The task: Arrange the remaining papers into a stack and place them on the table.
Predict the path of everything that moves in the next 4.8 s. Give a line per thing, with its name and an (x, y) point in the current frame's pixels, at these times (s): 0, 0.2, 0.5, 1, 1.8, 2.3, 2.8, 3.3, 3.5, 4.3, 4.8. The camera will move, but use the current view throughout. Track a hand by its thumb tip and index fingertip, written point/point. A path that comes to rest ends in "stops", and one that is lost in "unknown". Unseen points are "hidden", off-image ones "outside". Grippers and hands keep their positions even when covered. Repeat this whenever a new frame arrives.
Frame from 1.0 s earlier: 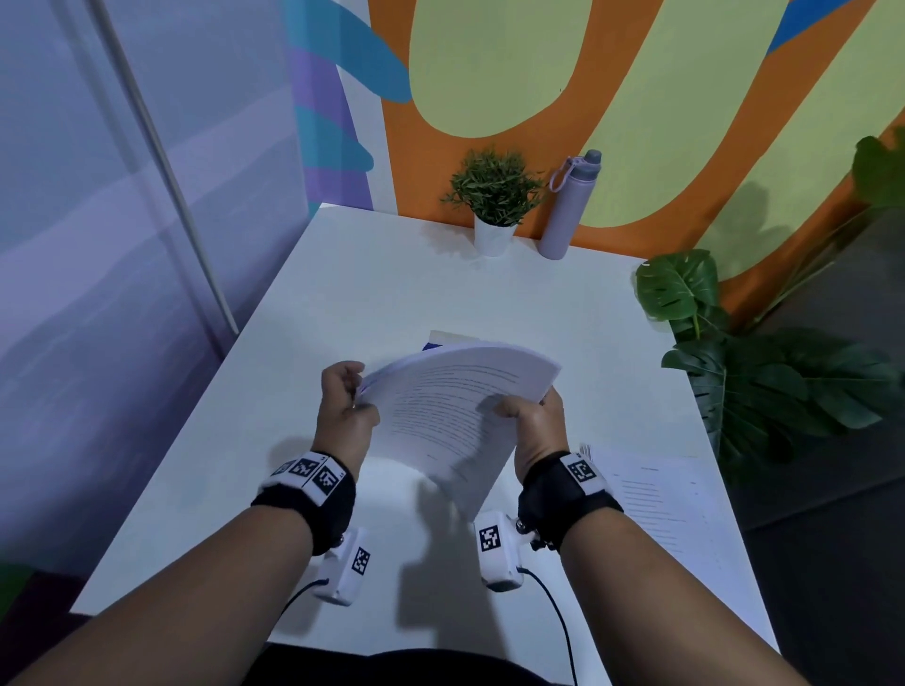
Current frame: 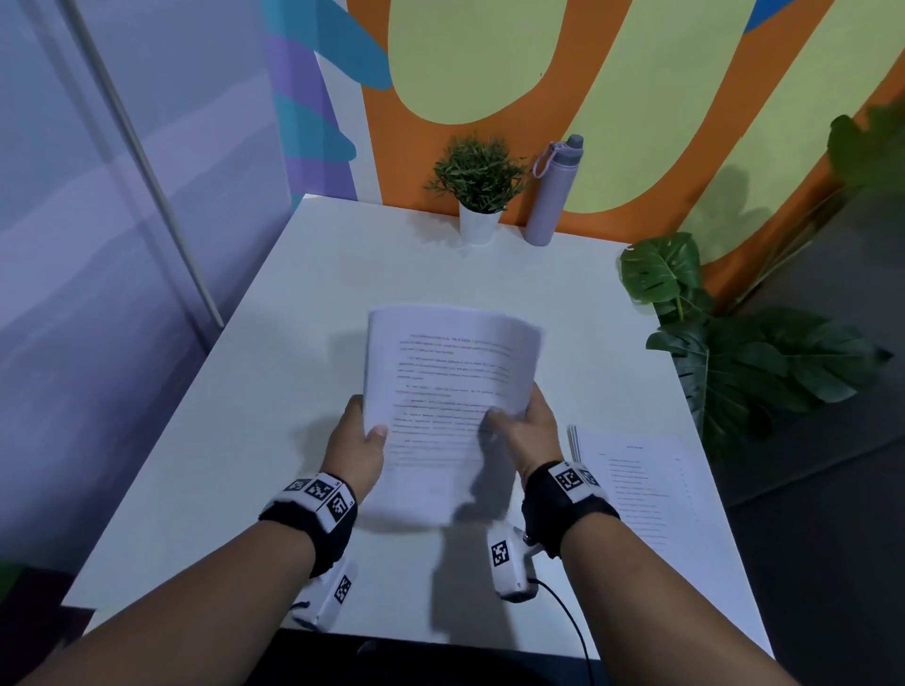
stack of printed papers: (445, 413) (455, 456) (451, 496) (406, 510) hidden hidden hidden hidden hidden hidden hidden
stack of printed papers: (662, 516) (662, 516) (651, 526) (573, 505) (407, 507) (434, 392) (427, 395) (427, 399) (429, 398) (461, 374) (379, 392)
left hand: (376, 423)/(380, 402) (388, 448)/(394, 426) (389, 490)/(392, 471) (352, 500)/(351, 509) (358, 497)/(347, 494) (362, 420)/(367, 391) (366, 404)/(352, 362) (362, 405)/(363, 377) (365, 399)/(367, 363) (376, 364)/(373, 359) (381, 368)/(375, 349)
right hand: (492, 414)/(494, 392) (569, 437)/(569, 420) (673, 541)/(705, 518) (627, 525)/(644, 519) (468, 501)/(464, 492) (496, 402)/(496, 375) (503, 394)/(516, 345) (498, 405)/(493, 367) (506, 403)/(512, 358) (384, 380)/(358, 320) (417, 370)/(400, 319)

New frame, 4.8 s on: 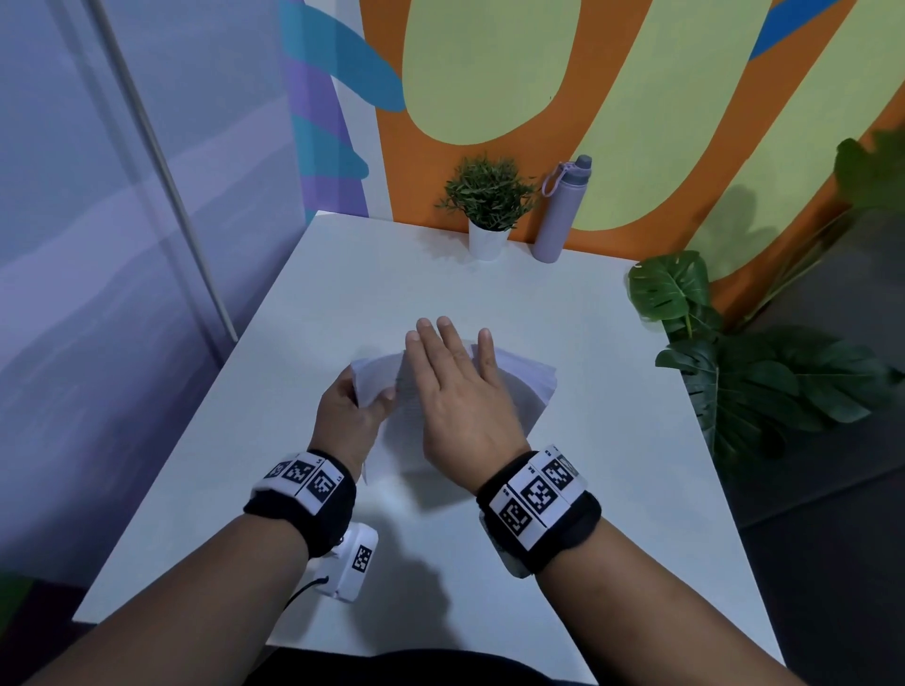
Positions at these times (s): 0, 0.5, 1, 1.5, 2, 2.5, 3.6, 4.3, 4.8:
stack of printed papers: (410, 417) (435, 419) (445, 416) (445, 413) (446, 415) (448, 419) (451, 395) (450, 374) (436, 342)
left hand: (398, 387)/(393, 368) (389, 389)/(390, 373) (385, 416)/(390, 376) (409, 392)/(392, 374) (385, 424)/(395, 384) (388, 429)/(393, 405) (392, 410)/(399, 394) (384, 430)/(386, 408) (361, 389)/(371, 398)
right hand: (436, 390)/(418, 338) (520, 390)/(507, 333) (517, 412)/(517, 370) (527, 394)/(535, 342) (524, 406)/(531, 359) (502, 424)/(501, 397) (497, 418)/(493, 415) (502, 408)/(508, 425) (490, 393)/(489, 398)

